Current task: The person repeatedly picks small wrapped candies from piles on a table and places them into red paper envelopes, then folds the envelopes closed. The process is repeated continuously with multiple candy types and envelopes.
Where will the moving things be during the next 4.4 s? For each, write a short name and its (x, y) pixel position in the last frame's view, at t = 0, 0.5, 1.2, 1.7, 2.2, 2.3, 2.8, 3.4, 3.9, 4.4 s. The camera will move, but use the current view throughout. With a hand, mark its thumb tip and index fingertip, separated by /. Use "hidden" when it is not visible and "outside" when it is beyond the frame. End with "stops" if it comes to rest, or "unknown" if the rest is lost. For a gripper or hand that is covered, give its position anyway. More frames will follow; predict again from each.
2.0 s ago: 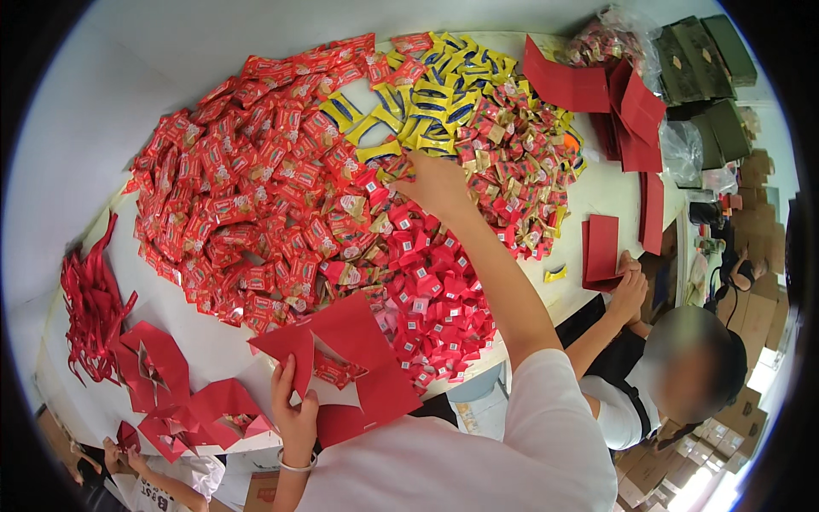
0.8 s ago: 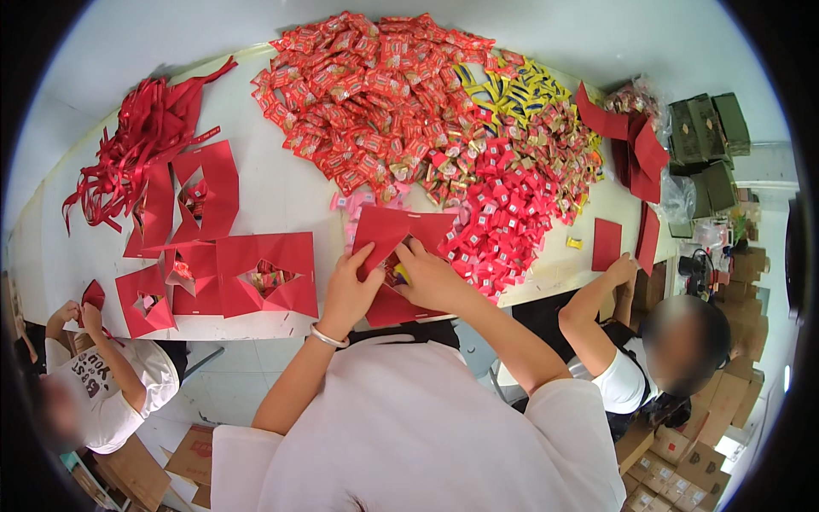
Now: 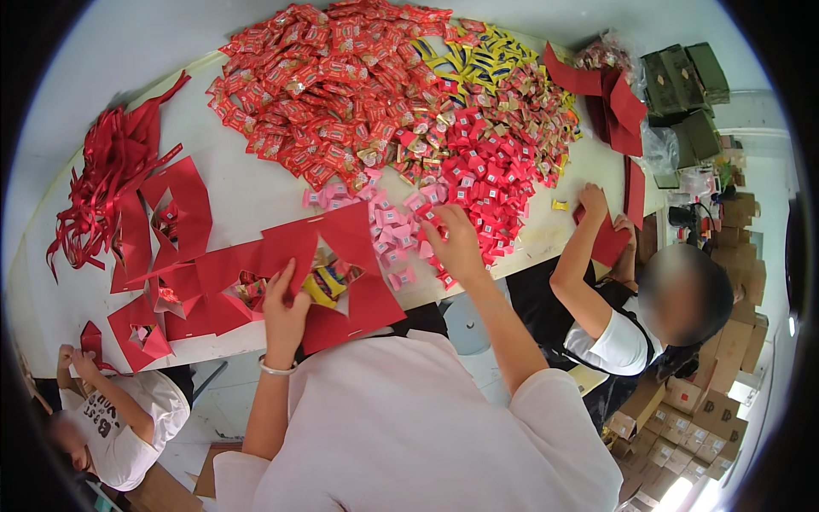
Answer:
red paper envelope: (330, 275) (286, 280) (293, 275) (303, 272) (243, 271) (227, 257) (92, 256) (94, 264) stops
handful of yellow and gold candies: (328, 278) (283, 286) (290, 282) (307, 295) (239, 292) (221, 277) (97, 260) hidden hidden hidden
small pink and red candies: (433, 218) (411, 197) (411, 198) (287, 285) hidden hidden hidden hidden hidden hidden
left hand: (301, 295)/(293, 264) (260, 306)/(247, 280) (271, 300)/(253, 270) (285, 293)/(275, 265) (229, 298)/(204, 270) (214, 285)/(196, 258) (84, 277)/(92, 271) (88, 269)/(88, 277) (184, 260)/(167, 244) (362, 276)/(361, 234)
right hand: (427, 224)/(433, 211) (407, 213)/(415, 201) (395, 211)/(398, 193) (310, 295)/(295, 270) (258, 315)/(239, 285) (243, 309)/(222, 279) (320, 206)/(314, 186) (342, 240)/(341, 227) (430, 273)/(459, 244) (434, 248)/(459, 219)

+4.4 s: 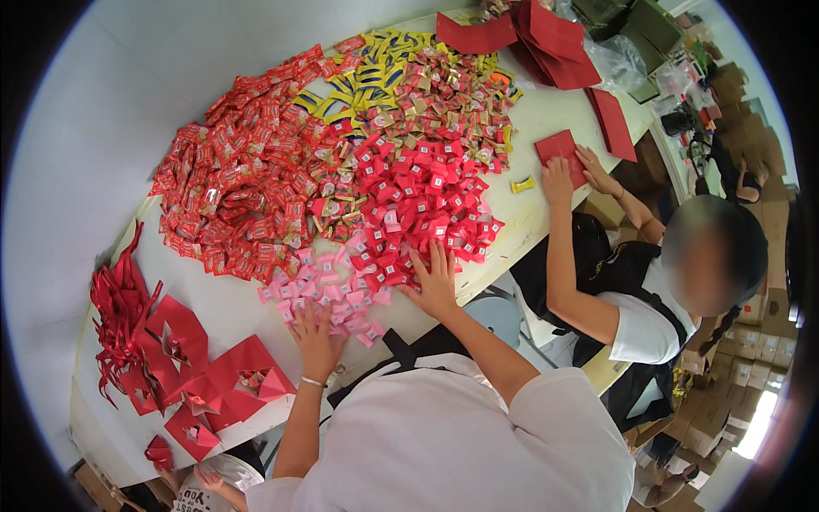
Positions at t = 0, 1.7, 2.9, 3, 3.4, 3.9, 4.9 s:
red paper envelope: (475, 35) (485, 38) (264, 370) (268, 377) (272, 388) (274, 367) (272, 348)
left hand: (344, 336)/(325, 302) (319, 324)/(307, 314) (281, 355)/(259, 319) (287, 357)/(263, 319) (302, 361)/(267, 324) (291, 375)/(274, 336) (306, 384)/(284, 349)
right hand: (399, 287)/(412, 250) (503, 48)/(509, 53) (299, 310)/(295, 298) (312, 346)/(302, 339) (311, 378)/(317, 368) (332, 330)/(330, 327) (293, 215)/(284, 203)

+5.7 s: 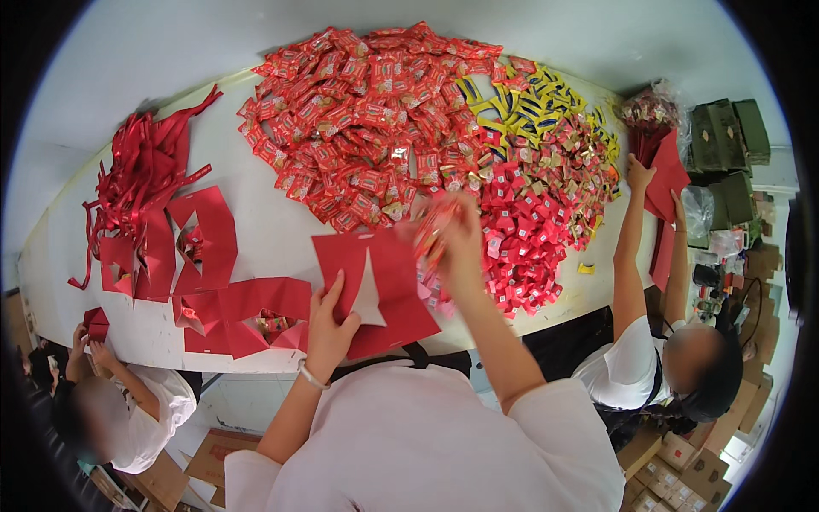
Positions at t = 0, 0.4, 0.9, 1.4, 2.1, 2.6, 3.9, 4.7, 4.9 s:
red paper envelope: (371, 292) (388, 274) (380, 287) (393, 309) (384, 315) (423, 311) (424, 288) (424, 279) (424, 272)
handful of orange-red candy packets: (433, 230) (383, 282) (366, 302) (385, 318) (370, 321) (412, 305) (425, 286) (424, 280) (425, 276)
handful of yellow and gold candies: hidden hidden hidden hidden hidden hidden (560, 123) (520, 137) (547, 180)
left hand: (350, 316)/(338, 273) (369, 303)/(354, 259) (347, 311)/(346, 271) (375, 323)/(366, 287) (346, 331)/(353, 300) (381, 324)/(389, 282) (395, 308)/(395, 267) (396, 300)/(392, 259) (399, 293)/(394, 252)
right hand: (431, 215)/(437, 201) (383, 295)/(384, 265) (401, 319)/(408, 291) (402, 317)/(404, 310) (406, 332)/(422, 328) (454, 327)/(462, 329) (542, 117)/(541, 122) (516, 143)/(525, 129) (547, 164)/(545, 139)

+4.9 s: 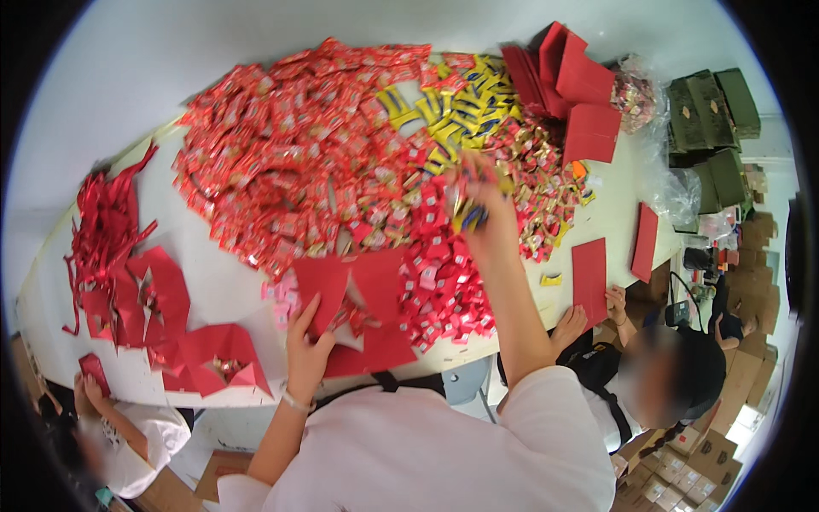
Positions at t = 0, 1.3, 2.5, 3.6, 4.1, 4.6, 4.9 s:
red paper envelope: (352, 312) (289, 366) (277, 354) (159, 405) (144, 359) stops
handful of orange-red candy packets: (353, 316) (283, 363) hidden hidden hidden hidden hidden
handful of yellow and gold candies: (471, 205) (286, 388) (283, 366) (159, 420) (143, 366) (141, 375) (141, 375)
small pink and red candies: hidden (417, 275) (285, 349) hidden hidden hidden hidden
left hand: (328, 335)/(319, 295) (268, 387)/(258, 356) (270, 368)/(256, 341) (161, 419)/(158, 407) (148, 378)/(150, 370) (135, 388)/(136, 385) (160, 355)/(157, 349)
right hand: (467, 187)/(468, 153) (415, 290)/(416, 274) (292, 364)/(288, 338) (186, 409)/(168, 396) (296, 336)/(287, 319) (368, 319)/(367, 305) (413, 315)/(415, 303)

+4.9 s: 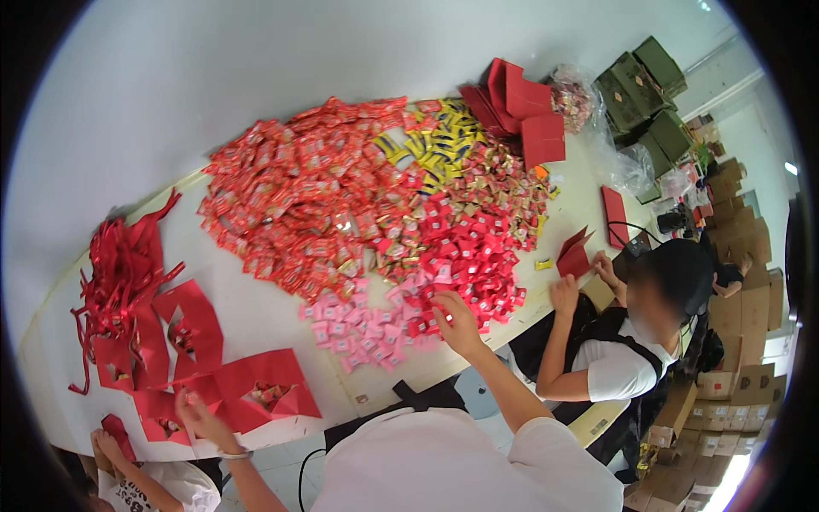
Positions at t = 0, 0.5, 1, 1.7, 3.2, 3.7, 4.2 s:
red paper envelope: (527, 93) (527, 93) (528, 98) (333, 319) (347, 394) (362, 385) (354, 376)
left hand: (195, 394)/(190, 390) (345, 354)/(345, 351) (359, 336)/(355, 332) (296, 331)/(305, 323) (325, 383)/(305, 354) (336, 403)/(323, 368) (329, 405)/(313, 375)
right hand: (436, 309)/(436, 298) (529, 149)/(539, 160) (504, 102)/(517, 101) (393, 373)/(374, 352) (350, 407)/(367, 404) (388, 386)/(403, 375) (382, 354)/(367, 343)

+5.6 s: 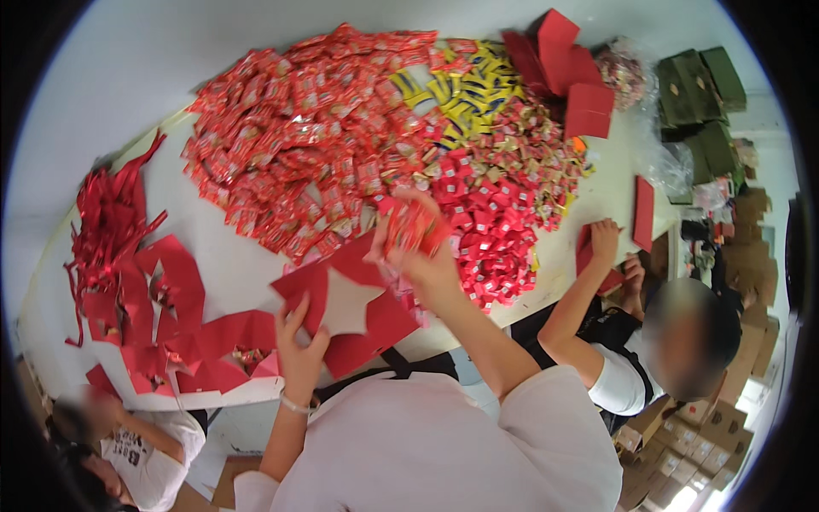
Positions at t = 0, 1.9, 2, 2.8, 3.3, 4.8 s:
red paper envelope: (347, 305) (389, 300) (389, 301) (389, 300) (383, 297) (312, 350)
handful of orange-red candy packets: (412, 228) (387, 302) (388, 303) (389, 302) (384, 299) (294, 356)
handful of yellow and gold candies: hidden (536, 154) (541, 155) (488, 154) (515, 138) (307, 350)
left hand: (322, 332)/(306, 297) (362, 322)/(352, 286) (363, 322)/(353, 286) (363, 325)/(352, 289) (360, 320)/(347, 285) (286, 375)/(275, 348)
right hand: (381, 255)/(388, 203) (537, 145)/(531, 127) (542, 146)/(535, 130) (492, 163)/(491, 146) (504, 143)/(500, 130) (396, 305)/(397, 298)

